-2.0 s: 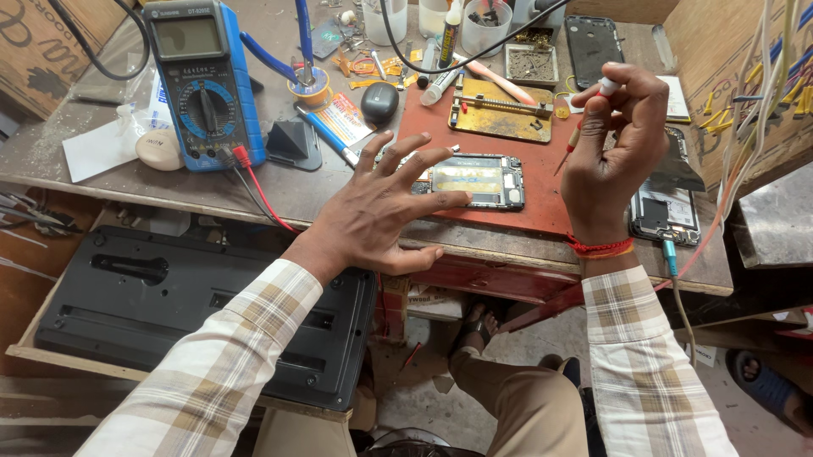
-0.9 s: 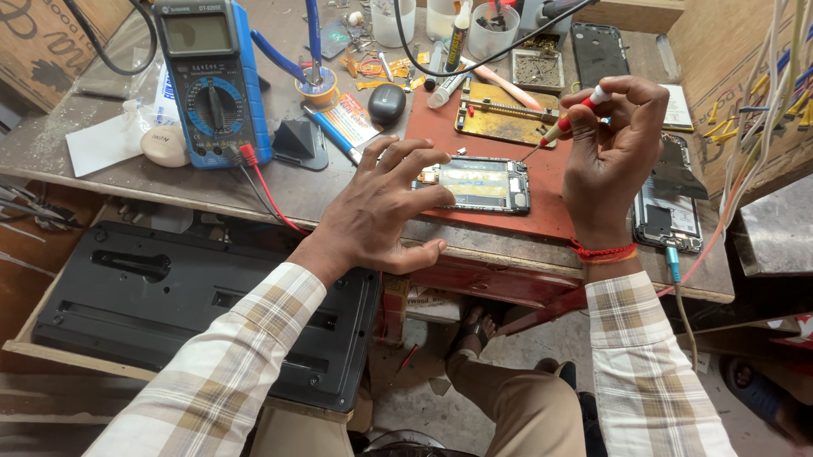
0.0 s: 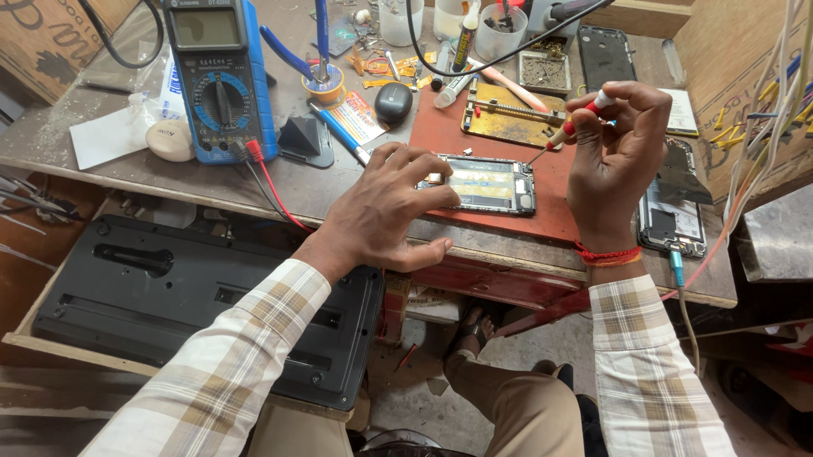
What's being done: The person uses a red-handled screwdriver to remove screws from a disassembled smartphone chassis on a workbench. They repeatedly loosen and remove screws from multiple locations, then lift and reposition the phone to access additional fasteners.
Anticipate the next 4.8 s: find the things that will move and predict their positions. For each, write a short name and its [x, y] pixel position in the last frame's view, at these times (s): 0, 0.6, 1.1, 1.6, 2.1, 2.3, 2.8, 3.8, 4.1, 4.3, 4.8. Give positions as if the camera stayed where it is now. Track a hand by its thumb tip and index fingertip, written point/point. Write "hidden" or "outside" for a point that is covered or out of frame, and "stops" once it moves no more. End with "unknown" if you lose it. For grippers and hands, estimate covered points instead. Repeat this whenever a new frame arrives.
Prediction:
red-handled screwdriver: [570, 127] [569, 125] [560, 125] [559, 124] [561, 124] [565, 125] [560, 122] [576, 116] [617, 116] [612, 116] [618, 111]
left hand: [445, 246]/[447, 207] [446, 247]/[446, 206] [447, 245]/[447, 206] [449, 247]/[447, 207] [450, 246]/[448, 208] [449, 247]/[447, 206] [451, 246]/[447, 207] [448, 244]/[449, 203] [432, 205]/[421, 117] [440, 206]/[424, 100] [400, 163]/[378, 79]
right hand: [579, 104]/[605, 99] [573, 106]/[604, 97] [549, 120]/[584, 96] [557, 119]/[587, 101] [550, 115]/[590, 101] [550, 118]/[596, 96] [553, 116]/[588, 95] [572, 108]/[610, 90] [621, 109]/[659, 82] [614, 111]/[649, 84] [619, 117]/[651, 86]

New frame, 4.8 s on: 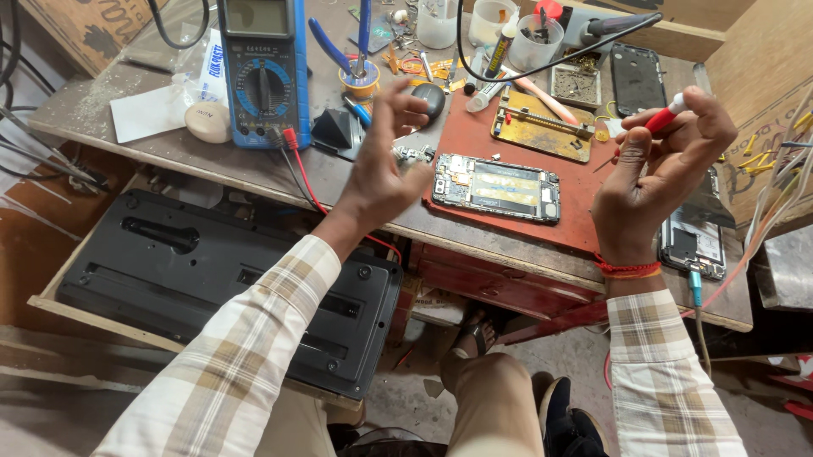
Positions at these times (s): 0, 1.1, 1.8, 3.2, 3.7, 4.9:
red-handled screwdriver: [645, 129] [557, 159] [546, 194] [566, 181] [556, 182] [553, 176]
left hand: [425, 163]/[411, 79] [451, 211]/[462, 121] [438, 202]/[453, 121] [433, 174]/[433, 97] [430, 172]/[429, 98] [455, 191]/[454, 112]
right hand: [645, 135]/[682, 108] [536, 164]/[548, 159] [500, 216]/[517, 159] [517, 201]/[533, 135] [506, 219]/[524, 149] [503, 221]/[523, 148]

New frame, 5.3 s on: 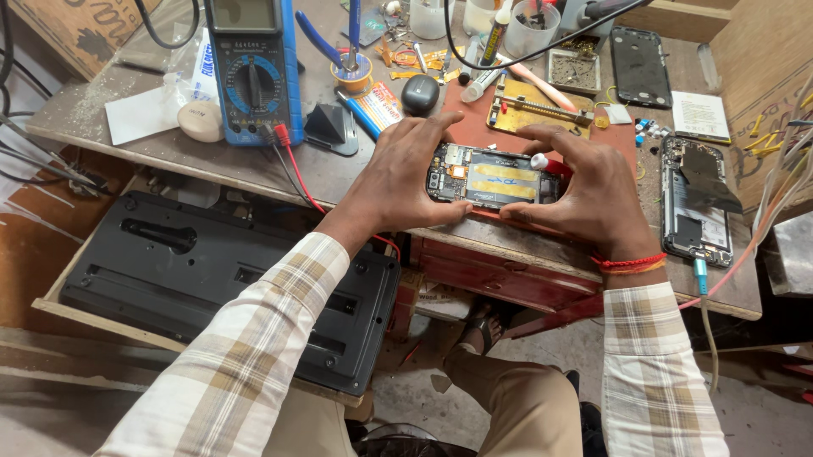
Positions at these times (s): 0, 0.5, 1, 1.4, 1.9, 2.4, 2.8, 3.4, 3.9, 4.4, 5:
red-handled screwdriver: [554, 166] [553, 165] [548, 170] [550, 173] [551, 169] [556, 167] [554, 167] [570, 159] [573, 161] [572, 145] hidden
disassembled smartphone chassis with screen: [494, 178] [493, 179] [490, 186] [492, 182] [493, 175] [496, 169] [500, 168] [517, 143] [521, 140] [529, 116] [588, 104]
left hand: [462, 207]/[460, 111] [457, 214]/[464, 120] [455, 216]/[468, 124] [454, 212]/[467, 117] [440, 196]/[456, 107] [446, 192]/[452, 101] [441, 180]/[439, 88] [466, 211]/[451, 93] [456, 183]/[450, 123] [514, 104]/[500, 92] [536, 192]/[517, 76]
right hand: [502, 212]/[520, 130] [499, 213]/[520, 132] [497, 225]/[514, 133] [499, 219]/[515, 136] [505, 207]/[521, 133] [508, 203]/[525, 131] [512, 207]/[526, 136] [529, 180]/[549, 109] [535, 179]/[546, 106] [549, 159]/[541, 99] [571, 165]/[552, 83]

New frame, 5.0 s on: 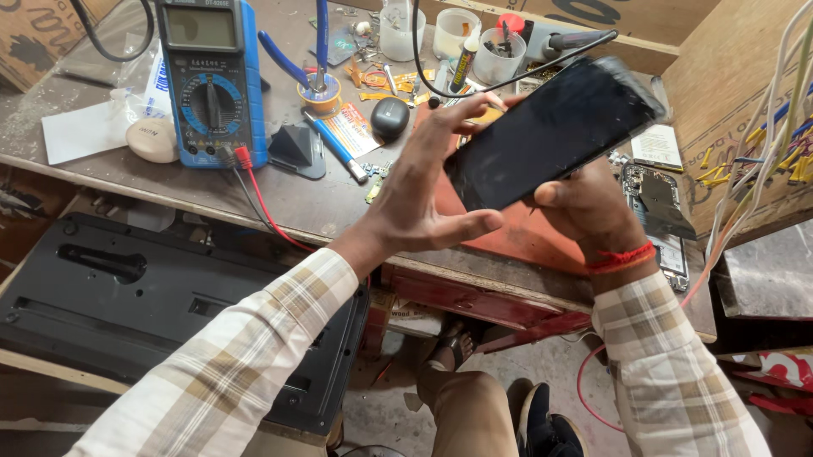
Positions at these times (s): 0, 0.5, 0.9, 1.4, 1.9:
disassembled smartphone chassis with screen: [554, 133] [560, 127] [532, 153] [528, 150] [516, 158]
left hand: [506, 218]/[485, 104] [486, 205]/[464, 115] [485, 212]/[469, 118] [481, 207]/[469, 123] [487, 212]/[472, 121]
right hand: [539, 192]/[519, 109] [531, 196]/[532, 83] [510, 216]/[506, 113] [505, 217]/[500, 111] [499, 218]/[496, 123]

